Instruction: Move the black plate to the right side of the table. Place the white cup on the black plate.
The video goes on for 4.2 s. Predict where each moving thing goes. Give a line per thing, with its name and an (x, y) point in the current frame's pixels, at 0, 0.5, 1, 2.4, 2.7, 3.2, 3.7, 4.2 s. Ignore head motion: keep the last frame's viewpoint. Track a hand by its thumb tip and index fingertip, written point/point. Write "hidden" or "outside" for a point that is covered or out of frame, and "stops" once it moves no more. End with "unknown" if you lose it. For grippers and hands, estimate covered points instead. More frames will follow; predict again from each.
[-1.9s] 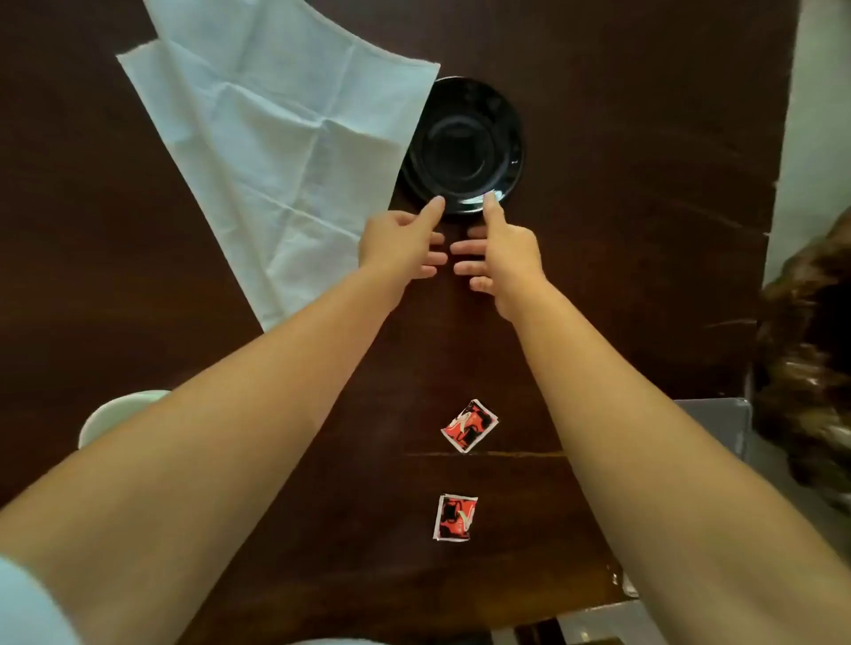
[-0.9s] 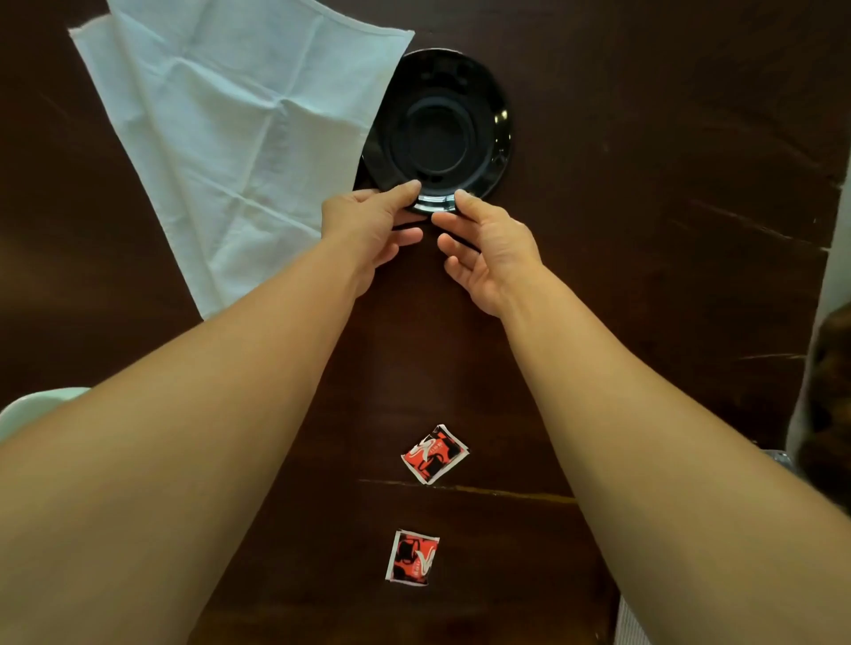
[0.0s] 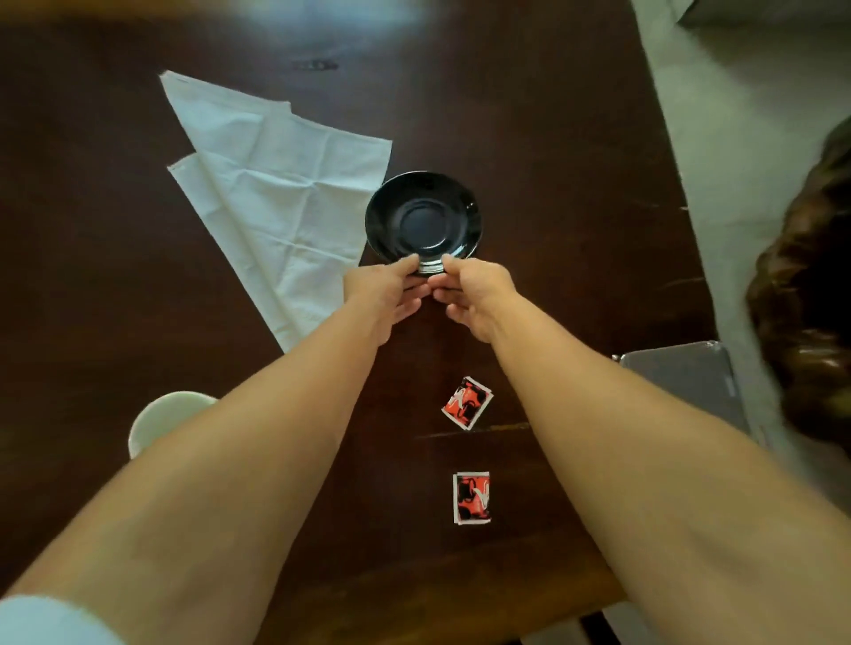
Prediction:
black plate: (423, 222) (491, 325) (590, 448) (570, 464) (572, 457) (581, 456) stops
left hand: (421, 258)/(421, 268) (482, 382)/(474, 390) (609, 525)/(589, 524) (587, 517)/(578, 526) (596, 526)/(574, 520) (580, 528)/(557, 511) (405, 547)/(387, 536) (243, 541)/(224, 539)
right hand: (440, 260)/(436, 269) (514, 387)/(507, 401) (633, 516)/(620, 522) (617, 515)/(607, 524) (623, 517)/(611, 520) (653, 517)/(630, 507) (459, 494)/(438, 470) (280, 479)/(266, 454)

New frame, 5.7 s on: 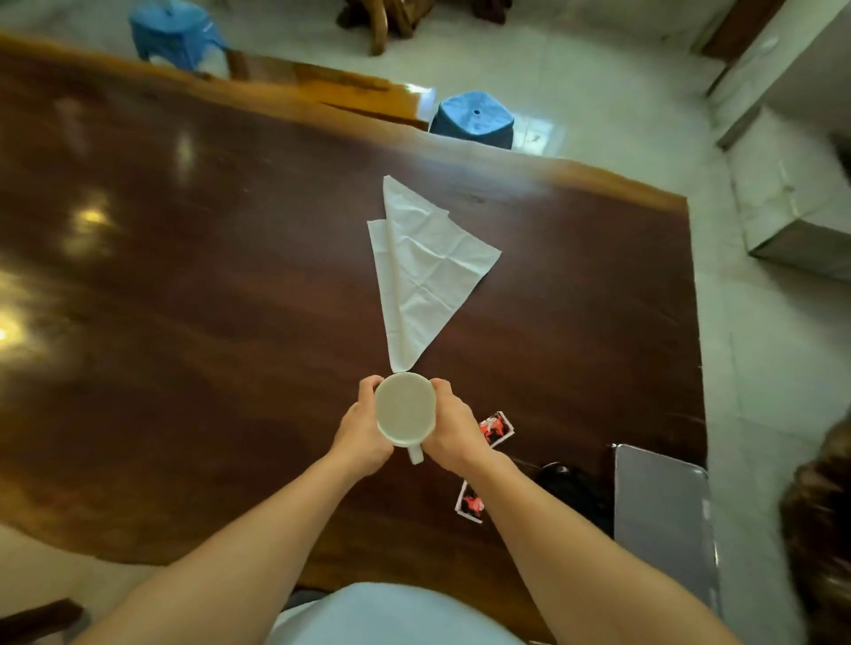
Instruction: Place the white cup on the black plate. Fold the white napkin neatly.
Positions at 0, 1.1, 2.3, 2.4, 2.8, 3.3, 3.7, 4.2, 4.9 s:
white cup: (406, 408) (557, 518) (600, 511) (598, 512) (589, 512) stops
left hand: (404, 435)/(384, 381) (552, 560)/(541, 466) (612, 532)/(588, 475) (604, 535)/(583, 475) (546, 524)/(537, 457) (511, 527)/(513, 514) (500, 519)/(502, 508) (475, 490)/(481, 483) (419, 370)/(402, 363)
right hand: (406, 425)/(422, 392) (549, 556)/(573, 499) (588, 524)/(605, 503) (586, 526)/(604, 503) (610, 531)/(634, 469) (579, 517)/(574, 501) (570, 519)/(560, 503) (544, 477)/(533, 470) (473, 354)/(486, 336)

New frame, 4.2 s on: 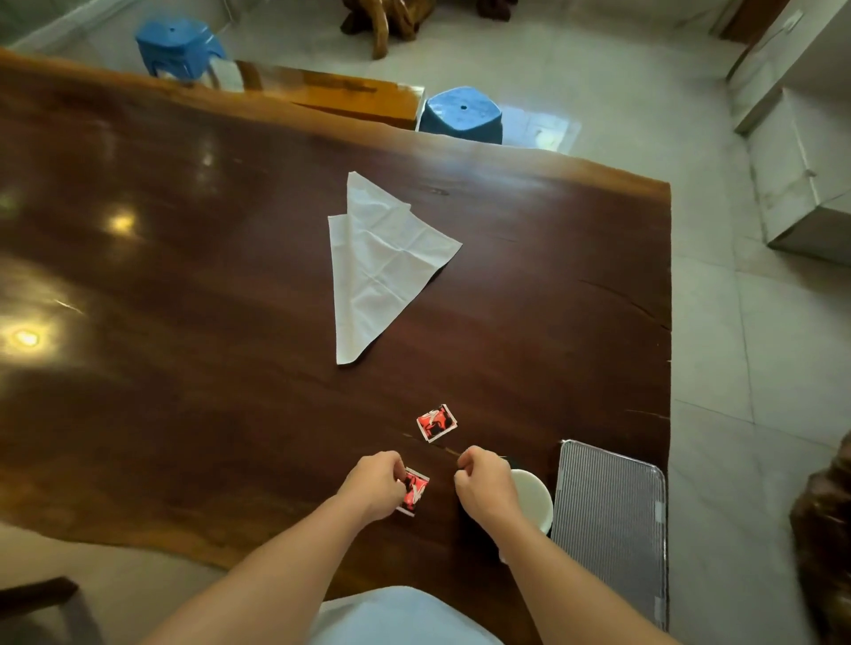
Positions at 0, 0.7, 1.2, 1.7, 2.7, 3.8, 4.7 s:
white cloth napkin: (383, 262) (383, 262) (386, 258) (388, 269) (390, 350) (304, 366) (231, 318)
left hand: (396, 482)/(403, 475) (357, 362)/(342, 355) (362, 359)/(365, 361) (388, 333)/(387, 335) (172, 199)/(175, 206) (36, 261)/(50, 258) (60, 329)/(63, 332)
right hand: (465, 470)/(458, 462) (412, 345)/(430, 328) (366, 351)/(375, 336) (402, 342)/(386, 341) (456, 313)/(481, 335) (479, 285)/(457, 287) (379, 386)/(366, 384)

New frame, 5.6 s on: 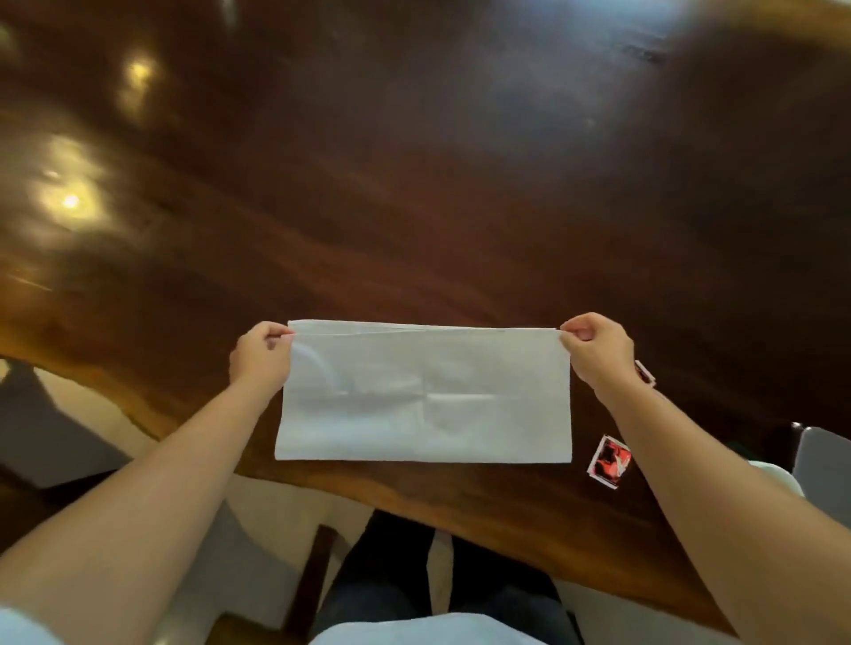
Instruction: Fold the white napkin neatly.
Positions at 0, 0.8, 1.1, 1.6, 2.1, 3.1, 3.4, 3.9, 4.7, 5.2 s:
white cloth napkin: (425, 394) (424, 377) (424, 380) (421, 382) (421, 382) (421, 382) (421, 382) (421, 382) (428, 394) (359, 380)
left hand: (288, 333)/(291, 333) (301, 298)/(297, 314) (293, 323)/(286, 344) (288, 406)/(274, 395) (363, 357)/(344, 318) (352, 400)/(340, 358) (356, 395)/(340, 353) (442, 429)/(430, 377) (423, 468)/(412, 416) (416, 482)/(414, 450)
right hand: (565, 333)/(563, 327) (557, 326)/(557, 326) (546, 330)/(566, 327) (467, 390)/(494, 356) (406, 368)/(423, 328) (447, 405)/(458, 363) (528, 366)/(547, 333) (535, 398)/(578, 382) (536, 401)/(536, 399) (303, 377)/(303, 393)

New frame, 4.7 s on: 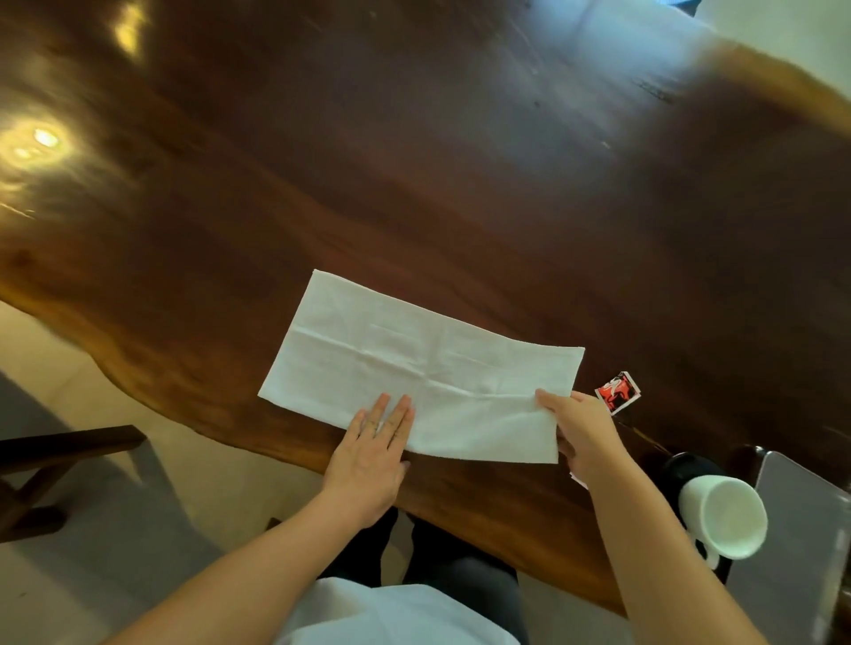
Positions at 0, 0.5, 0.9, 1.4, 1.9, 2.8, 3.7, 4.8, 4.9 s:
white cloth napkin: (425, 379) (358, 356) (353, 362) (359, 359) (354, 360) (352, 354) (352, 354) (426, 331) (423, 343)
left hand: (413, 453)/(408, 399) (402, 467)/(402, 436) (304, 422)/(294, 421) (285, 390)/(277, 392) (264, 394)/(257, 388) (337, 381)/(324, 332) (360, 326)/(345, 278) (351, 340)/(379, 318) (349, 362)/(375, 337)
right hand: (535, 395)/(534, 395) (304, 342)/(301, 359) (368, 394)/(363, 380) (383, 438)/(376, 405) (399, 439)/(392, 406) (398, 341)/(431, 308) (380, 343)/(410, 303) (492, 371)/(481, 361) (484, 395)/(467, 378)

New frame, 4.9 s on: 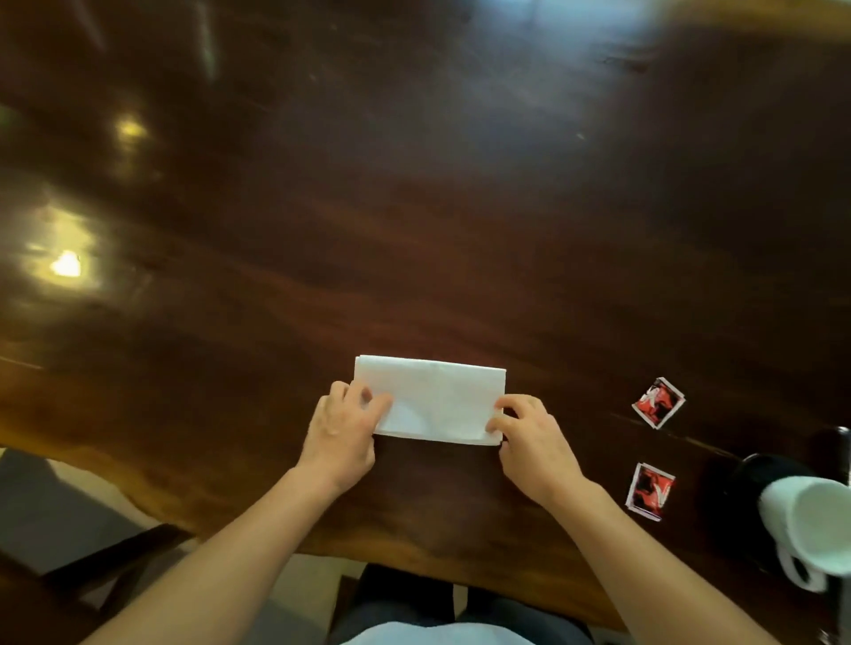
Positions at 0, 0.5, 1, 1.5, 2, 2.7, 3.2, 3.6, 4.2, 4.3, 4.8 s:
white cloth napkin: (432, 400) (435, 373) (435, 373) (420, 412) (495, 483) (544, 509) (643, 609) (661, 551) outside (703, 641) (669, 585)
left hand: (361, 438)/(382, 405) (423, 400)/(417, 354) (420, 383)/(403, 330) (381, 385)/(370, 392) (385, 398)/(411, 429) (426, 398)/(442, 461) (581, 457)/(606, 485) (608, 451)/(596, 440) (666, 483)/(609, 548) (675, 474)/(632, 555) (727, 514)/(657, 486)
right hand: (508, 442)/(487, 427) (427, 398)/(432, 356) (458, 382)/(476, 335) (472, 406)/(485, 381) (568, 445)/(546, 428) (683, 454)/(631, 475) (763, 566)/(685, 501) (578, 596)/(535, 554) (801, 532)/(715, 547) (811, 525)/(732, 542) (684, 517)/(667, 483)

